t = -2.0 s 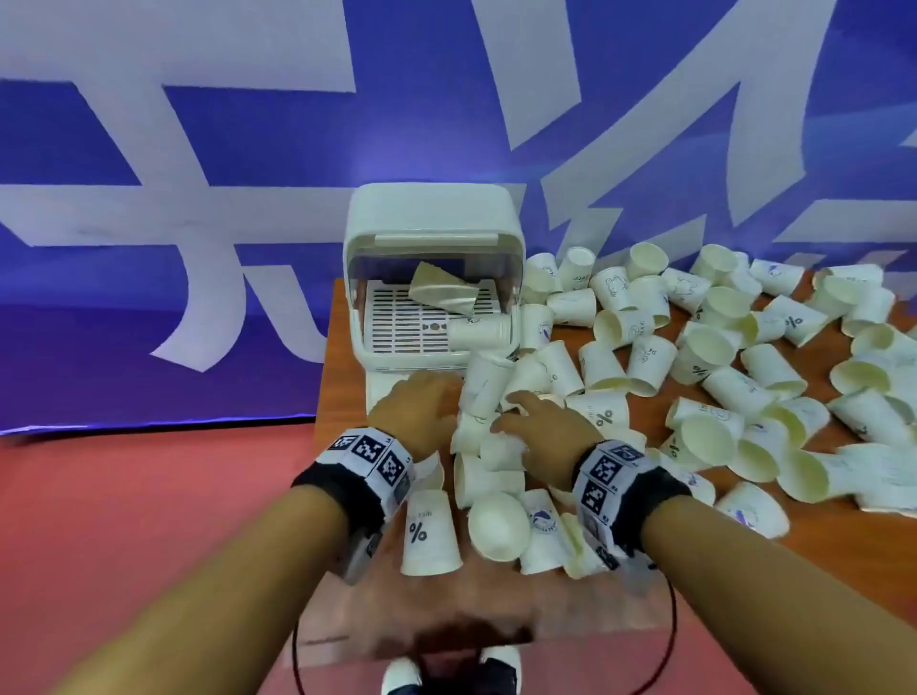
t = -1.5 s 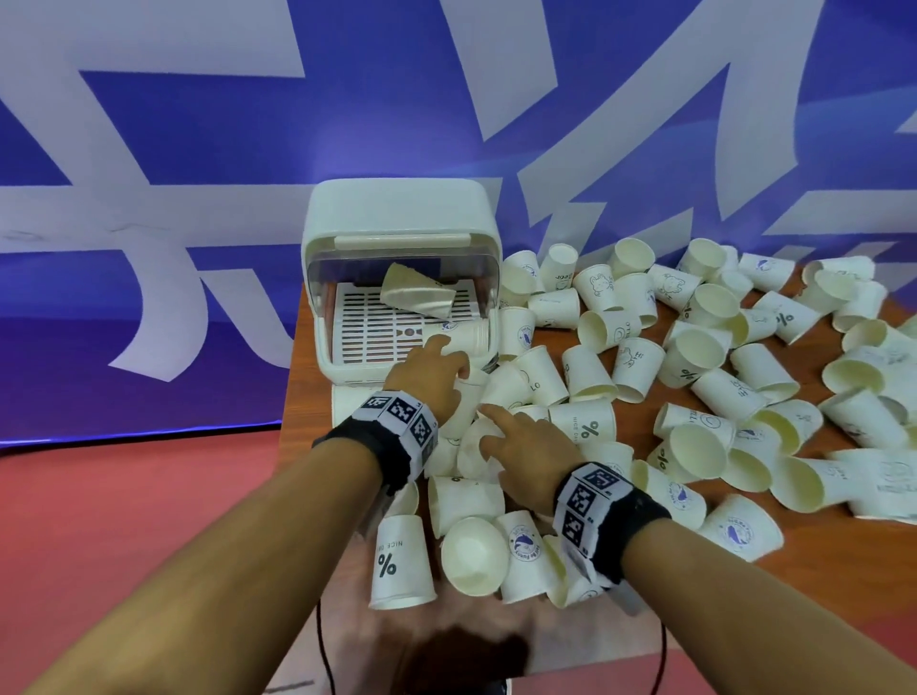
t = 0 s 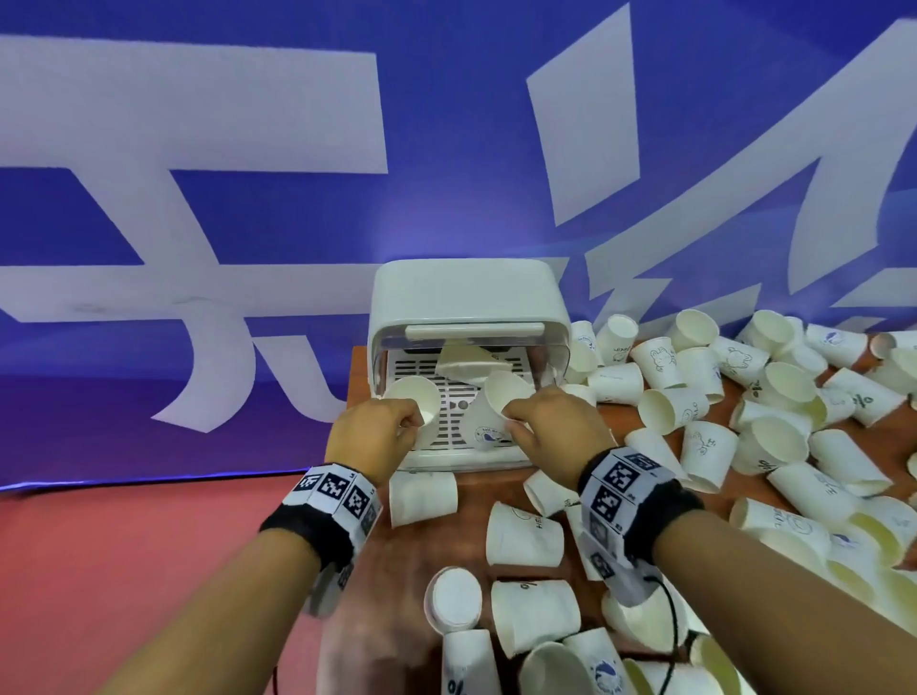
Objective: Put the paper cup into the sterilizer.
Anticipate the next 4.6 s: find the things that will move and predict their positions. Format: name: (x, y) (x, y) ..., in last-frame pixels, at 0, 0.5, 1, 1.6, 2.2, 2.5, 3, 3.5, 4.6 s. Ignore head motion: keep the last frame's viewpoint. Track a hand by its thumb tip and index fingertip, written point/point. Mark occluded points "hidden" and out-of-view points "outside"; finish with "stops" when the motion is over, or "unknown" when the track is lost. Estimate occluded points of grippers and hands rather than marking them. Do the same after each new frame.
white paper cup: (414, 404) (410, 421) (404, 427) hidden hidden hidden hidden hidden hidden
paper cup with blue logo: (494, 410) (486, 398) (422, 392) (412, 422) (412, 422) (412, 422) (412, 422) (412, 422) hidden
white paper cup: (423, 496) (423, 496) (423, 496) (423, 496) (428, 501) (431, 500) (427, 473) (401, 386) (400, 421)
white paper cup with lettering: (524, 536) (524, 536) (524, 536) (524, 536) (513, 552) (507, 545) (508, 479) (503, 443) (431, 385)
left hand: (409, 425)/(418, 421) (406, 433)/(419, 427) (380, 418)/(384, 398) (369, 441)/(374, 432) (402, 499)/(400, 488) (408, 505)/(407, 492) (409, 466)/(415, 441) (402, 410)/(409, 401) (394, 426)/(391, 384)
right hand: (509, 416)/(509, 417) (498, 405)/(496, 406) (437, 407)/(439, 408) (455, 441)/(435, 429) (513, 534)/(474, 527) (516, 540)/(487, 538) (513, 477)/(504, 469) (526, 441)/(520, 435) (458, 425)/(460, 421)

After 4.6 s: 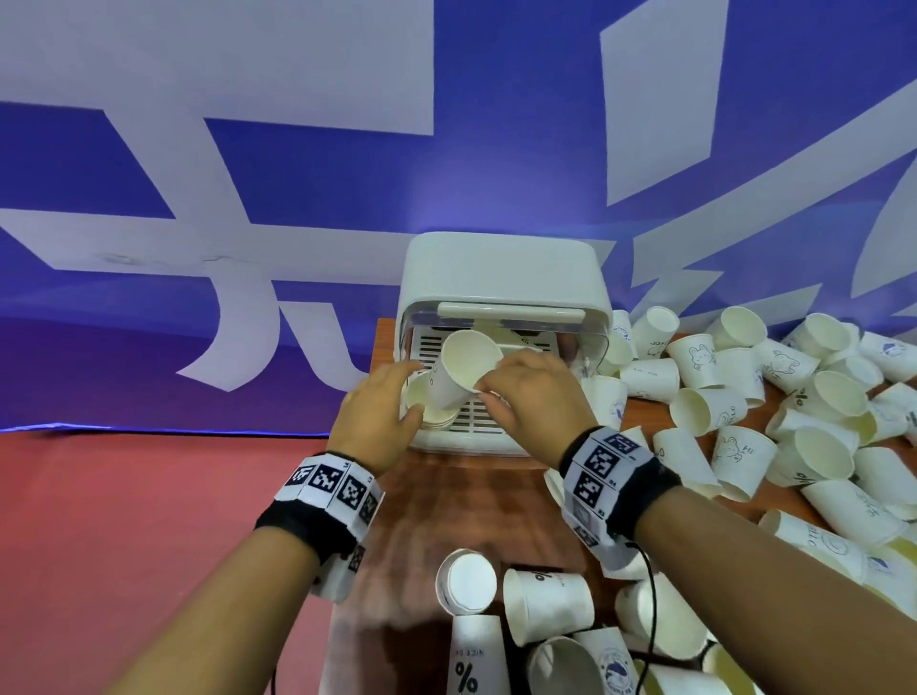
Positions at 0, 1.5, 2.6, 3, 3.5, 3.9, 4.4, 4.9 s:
white paper cup with lettering: (461, 367) (443, 403) (443, 403) (443, 403) (443, 403) (443, 403) hidden hidden
white paper cup: (588, 479) (588, 479) (623, 463) (584, 438) (448, 363) (427, 369) (435, 389) (431, 396)
white paper cup with line drawing: (634, 464) (634, 464) (653, 460) (639, 434) (543, 407) (517, 399) (523, 394) (501, 377)
left hand: (419, 405)/(418, 362) (559, 463)/(564, 453) (610, 470)/(619, 461) (567, 447)/(575, 434) (449, 399)/(458, 385) (431, 400)/(439, 392) (427, 410)/(444, 401) (424, 415)/(432, 378)
right hand: (487, 411)/(489, 406) (642, 438)/(625, 418) (666, 447)/(650, 434) (668, 435)/(654, 427) (561, 413)/(552, 406) (533, 408)/(526, 401) (537, 396)/(532, 391) (515, 390)/(512, 387)

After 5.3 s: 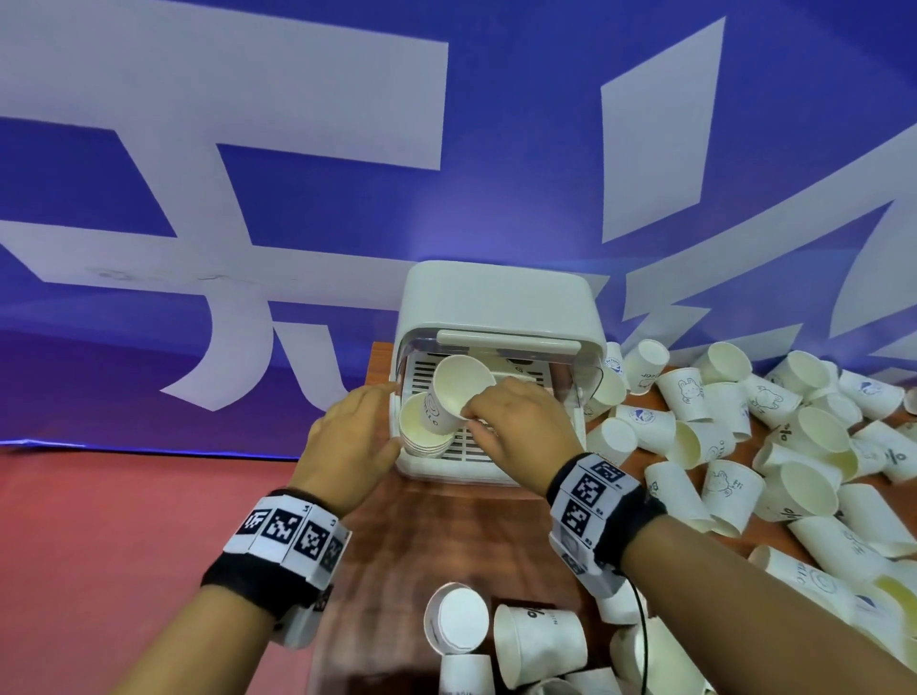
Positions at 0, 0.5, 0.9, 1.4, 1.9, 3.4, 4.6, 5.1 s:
white paper cup with line drawing: (456, 393) (427, 416) (431, 420) (431, 420) (431, 420) (431, 420) hidden hidden
white paper cup with lettering: (608, 578) (608, 578) (608, 578) (608, 578) (616, 574) (423, 389) (424, 416) hidden
paper cup with percent sign: (651, 558) (651, 558) (651, 558) (651, 558) (655, 555) (524, 431) (461, 385) (429, 410)
left hand: (399, 437)/(395, 382) (399, 440)/(400, 387) (451, 469)/(457, 440) (597, 568)/(595, 534) (625, 564)/(625, 528) (437, 423)/(437, 417) (404, 424)/(407, 374) (396, 420)/(399, 367)
right hand: (473, 442)/(474, 430) (462, 439)/(449, 428) (544, 462)/(533, 450) (672, 542)/(656, 528) (702, 563)/(701, 517) (547, 433)/(534, 423) (490, 418)/(478, 409) (455, 437)/(430, 424)

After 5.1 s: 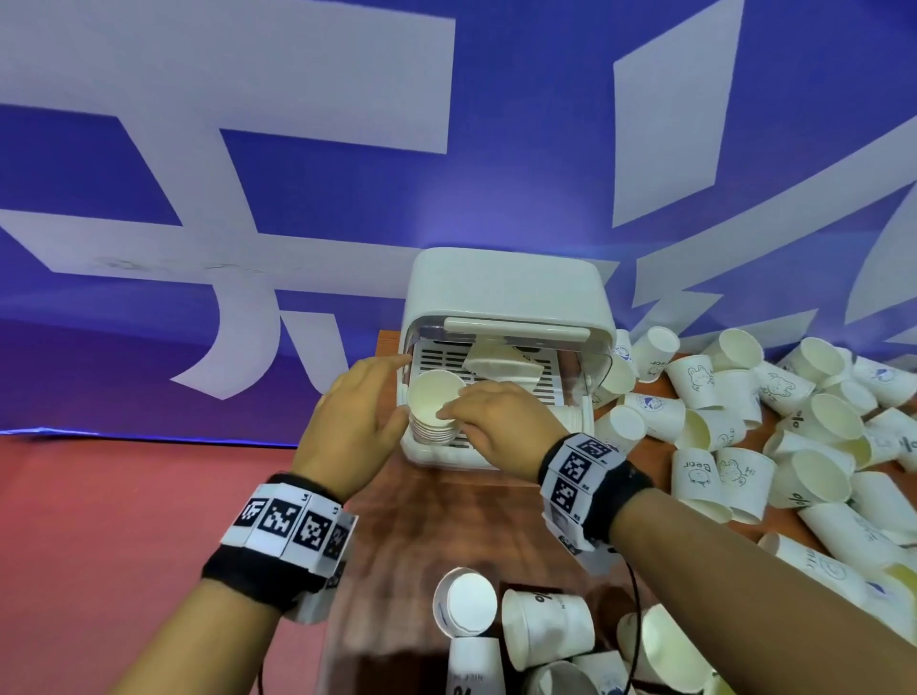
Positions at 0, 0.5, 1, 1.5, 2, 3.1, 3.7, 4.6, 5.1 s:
paper cup with blue logo: (665, 648) (665, 648) (670, 645) (654, 607) (650, 565) (521, 430) (445, 365) (442, 400) hidden
paper cup with blue logo: (707, 623) (707, 623) (707, 623) (708, 628) (703, 555) (617, 451) (566, 417) (510, 394) (444, 379)
left hand: (404, 408)/(407, 355) (534, 473)/(551, 440) (703, 664)/(695, 618) (699, 658)/(682, 637) (671, 580)/(662, 564) (526, 430)/(524, 412) (451, 397)/(453, 394) (431, 422)/(442, 395) (400, 429)/(400, 384)
right hand: (463, 424)/(438, 412) (621, 482)/(600, 481) (762, 584)/(739, 572) (739, 606)/(720, 589) (742, 576)/(730, 566) (656, 458)/(644, 444) (598, 424)/(587, 413) (536, 414)/(530, 408) (472, 406)/(470, 399)

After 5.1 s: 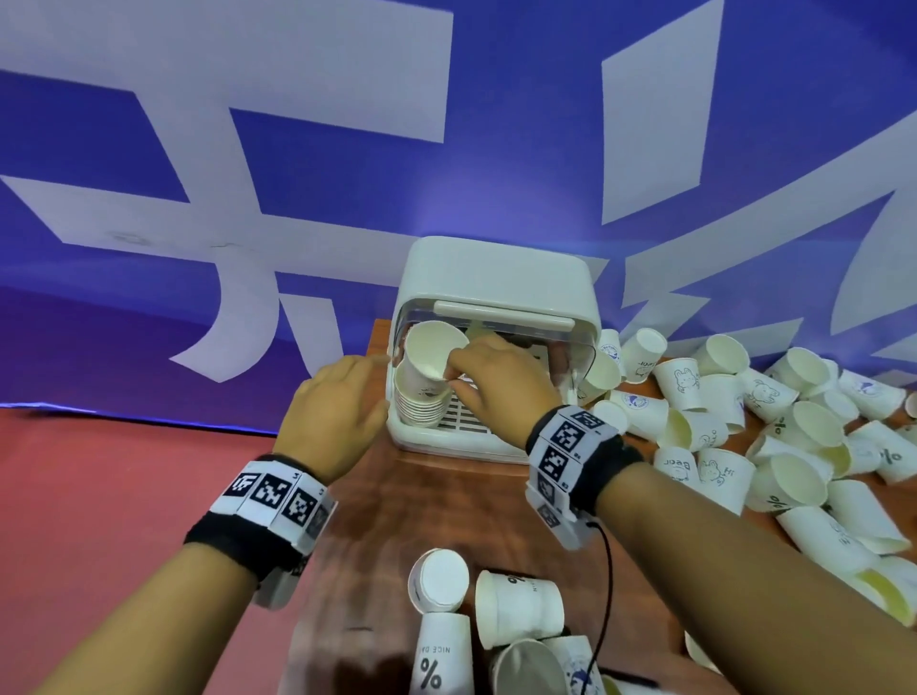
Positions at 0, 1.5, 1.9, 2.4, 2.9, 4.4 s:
paper cup with blue logo: (430, 358) (432, 382) (432, 382) (432, 382) (432, 382) hidden
white paper cup: outside outside outside outside (724, 529) (417, 354)
white printed paper cup: outside outside outside outside outside (516, 388)
left hand: (384, 402)/(386, 360) outside/(671, 662) outside/(667, 655) (719, 684)/(742, 622) (677, 518)/(718, 473) (395, 386)/(405, 382)
right hand: (454, 383)/(452, 377) outside/(816, 661) outside/(834, 679) outside/(869, 674) (825, 532)/(779, 474) (529, 400)/(521, 395)

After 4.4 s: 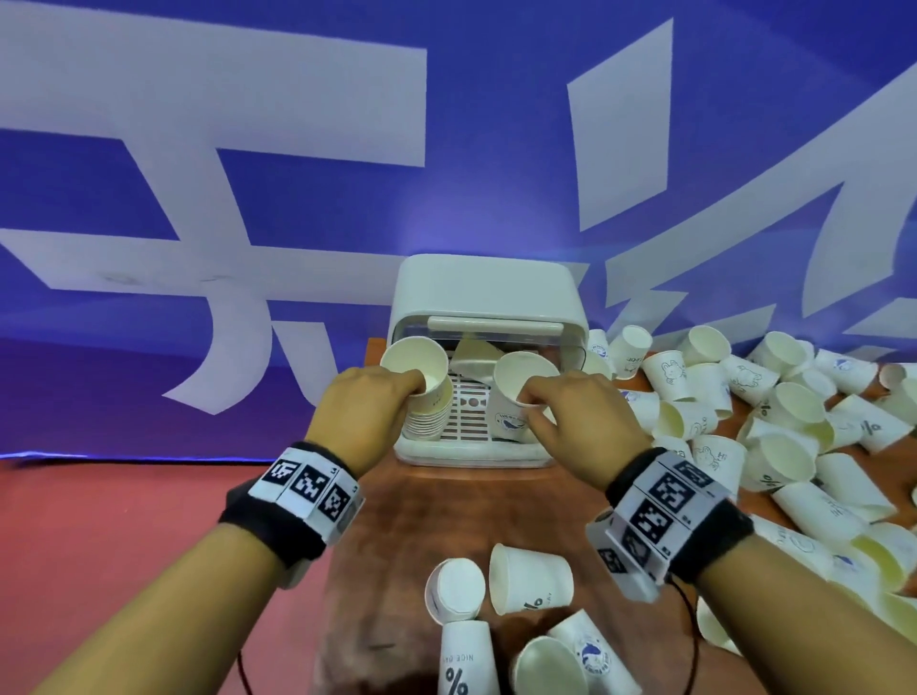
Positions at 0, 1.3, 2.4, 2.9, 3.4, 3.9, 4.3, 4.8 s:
white paper cup: (417, 370) (411, 393) hidden hidden hidden hidden hidden hidden
white printed paper cup: (519, 394) (423, 372) hidden hidden hidden hidden hidden hidden
stack of nested paper cups: (426, 411) (426, 411) (427, 399) (435, 365) (435, 356) (429, 351) stops
left hand: (397, 403)/(408, 398) (374, 413)/(377, 373) (418, 419)/(398, 391) (424, 409)/(422, 349) (438, 380)/(409, 324) (434, 385)/(415, 323) (450, 452)/(456, 420) (491, 624)/(479, 534)
right hand: (528, 404)/(520, 400) (449, 398)/(431, 395) (433, 426)/(446, 387) (425, 384)/(452, 351) (439, 373)/(436, 379) (452, 377)/(449, 350) (495, 429)/(473, 413) (533, 587)/(493, 549)

